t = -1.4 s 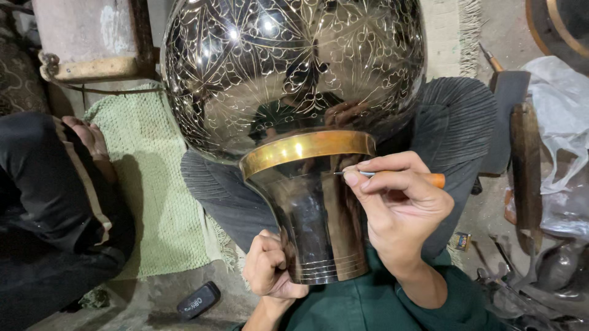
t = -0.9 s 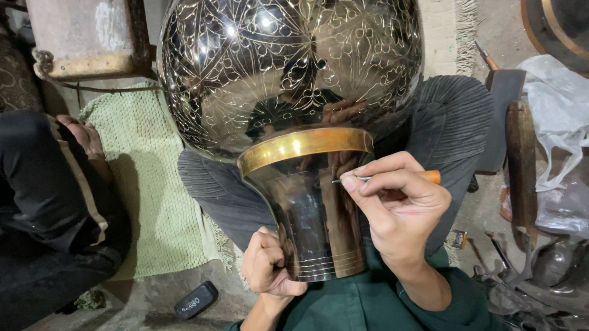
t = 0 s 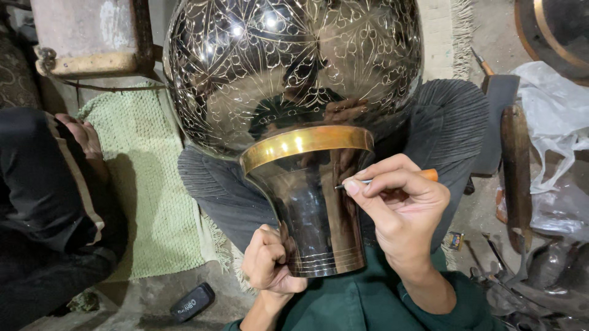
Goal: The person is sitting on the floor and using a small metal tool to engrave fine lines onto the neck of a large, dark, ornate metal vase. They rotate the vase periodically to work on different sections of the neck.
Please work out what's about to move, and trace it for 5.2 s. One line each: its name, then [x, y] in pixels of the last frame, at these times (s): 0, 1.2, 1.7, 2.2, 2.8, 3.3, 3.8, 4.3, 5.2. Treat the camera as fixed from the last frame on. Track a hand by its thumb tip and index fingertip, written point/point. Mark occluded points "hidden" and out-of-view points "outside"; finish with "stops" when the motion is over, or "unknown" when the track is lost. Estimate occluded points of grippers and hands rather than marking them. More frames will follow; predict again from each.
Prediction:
large dark engraved metal vase with gold band: [298, 102] [297, 100] [297, 98] [297, 97] [295, 95] [299, 90] stops
engraving tool with orange handle: [391, 180] [389, 195] [392, 207] [393, 218] [402, 222] [373, 171] [365, 161] stops
left hand: [298, 250]/[283, 255] [294, 245]/[281, 253] [300, 251]/[282, 253] [294, 240]/[281, 250] [314, 263]/[288, 250] [315, 241]/[299, 248] [317, 250]/[298, 249] stops
right hand: [352, 186]/[364, 190] [355, 204]/[367, 211] [358, 216]/[369, 222] [362, 228]/[375, 237] [375, 232]/[391, 239] [331, 169]/[338, 177] [324, 156]/[332, 170] [322, 159]/[332, 174] [323, 163]/[333, 176]

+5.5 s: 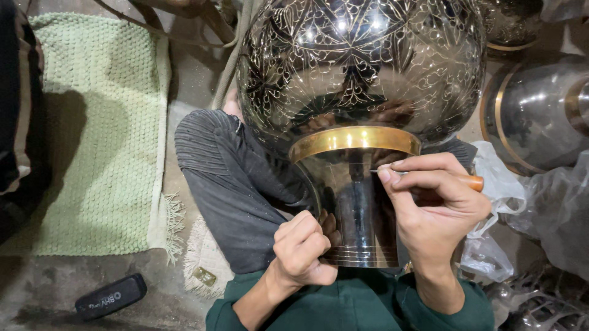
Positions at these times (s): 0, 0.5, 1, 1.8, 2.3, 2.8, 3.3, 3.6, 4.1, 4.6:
large dark engraved metal vase with gold band: [359, 104] [361, 105] [361, 105] [362, 105] [361, 104] [360, 104] [360, 105] [359, 105] [370, 90] [360, 98]
engraving tool with orange handle: [430, 178] [430, 183] [429, 188] [429, 192] [428, 198] [427, 213] [429, 232] [430, 238] [495, 163] hidden
left hand: [334, 242]/[320, 244] [336, 253]/[319, 246] [336, 251]/[319, 246] [336, 247]/[321, 244] [335, 250]/[318, 244] [335, 247]/[319, 244] [337, 253]/[318, 245] [335, 250]/[318, 245] [282, 196]/[277, 181] [221, 31]/[249, 18]
right hand: [383, 171]/[392, 182] [384, 177]/[396, 186] [385, 186]/[398, 197] [385, 190]/[397, 197] [386, 197]/[399, 206] [386, 213]/[399, 223] [390, 234]/[401, 244] [388, 240]/[403, 250] [517, 140]/[499, 144] [472, 91]/[446, 83]

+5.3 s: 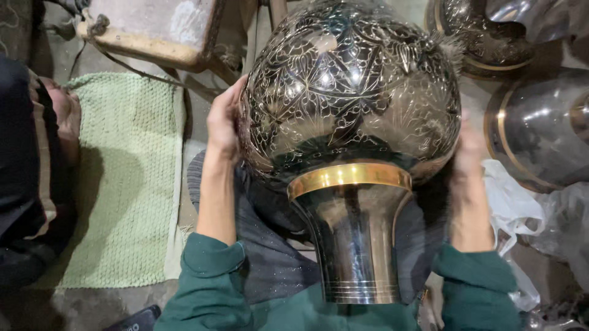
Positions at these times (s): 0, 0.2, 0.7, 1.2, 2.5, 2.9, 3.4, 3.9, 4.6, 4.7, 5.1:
engraving tool with orange handle: hidden hidden hidden [451, 202] [433, 213] [433, 213] [431, 216] [428, 217] [426, 218] [425, 219] [424, 224]
left hand: [228, 93]/[247, 77] [233, 89]/[254, 78] [228, 116]/[250, 104] [261, 212]/[248, 184] [327, 290]/[305, 275] [329, 289]/[304, 275] [331, 285]/[307, 273] [333, 279]/[307, 275] [331, 277]/[307, 271] [333, 277]/[307, 272] [338, 274]/[310, 270]
right hand: [458, 105]/[444, 102] [465, 119]/[436, 112] [461, 113]/[443, 110] [435, 201]/[467, 169] [396, 206]/[408, 210] [395, 206]/[406, 212] [393, 211]/[405, 216] [392, 215]/[405, 219] [390, 218]/[403, 222] [390, 220]/[403, 224] [389, 226]/[404, 229]

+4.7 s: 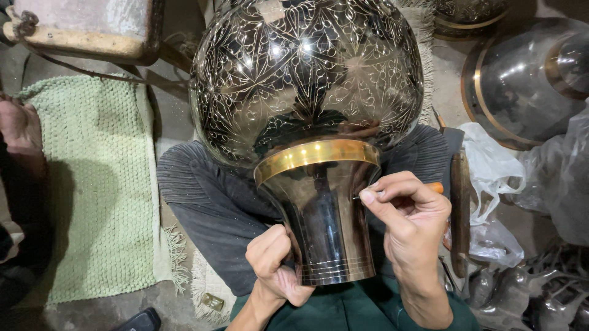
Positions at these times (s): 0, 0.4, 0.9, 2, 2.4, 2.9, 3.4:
engraving tool with orange handle: [401, 192] [401, 197] [400, 203] [404, 221] [406, 229] [406, 238] [411, 207]
left hand: [312, 261]/[285, 259] [316, 258]/[288, 258] [311, 262]/[286, 259] [312, 260]/[287, 259] [312, 259]/[288, 259] [311, 259]/[286, 258] [316, 274]/[288, 251]
right hand: [366, 196]/[380, 199] [366, 203]/[380, 205] [368, 210]/[382, 212] [373, 230]/[388, 234] [377, 239]/[390, 242] [378, 248]/[391, 253] [388, 220]/[402, 219]

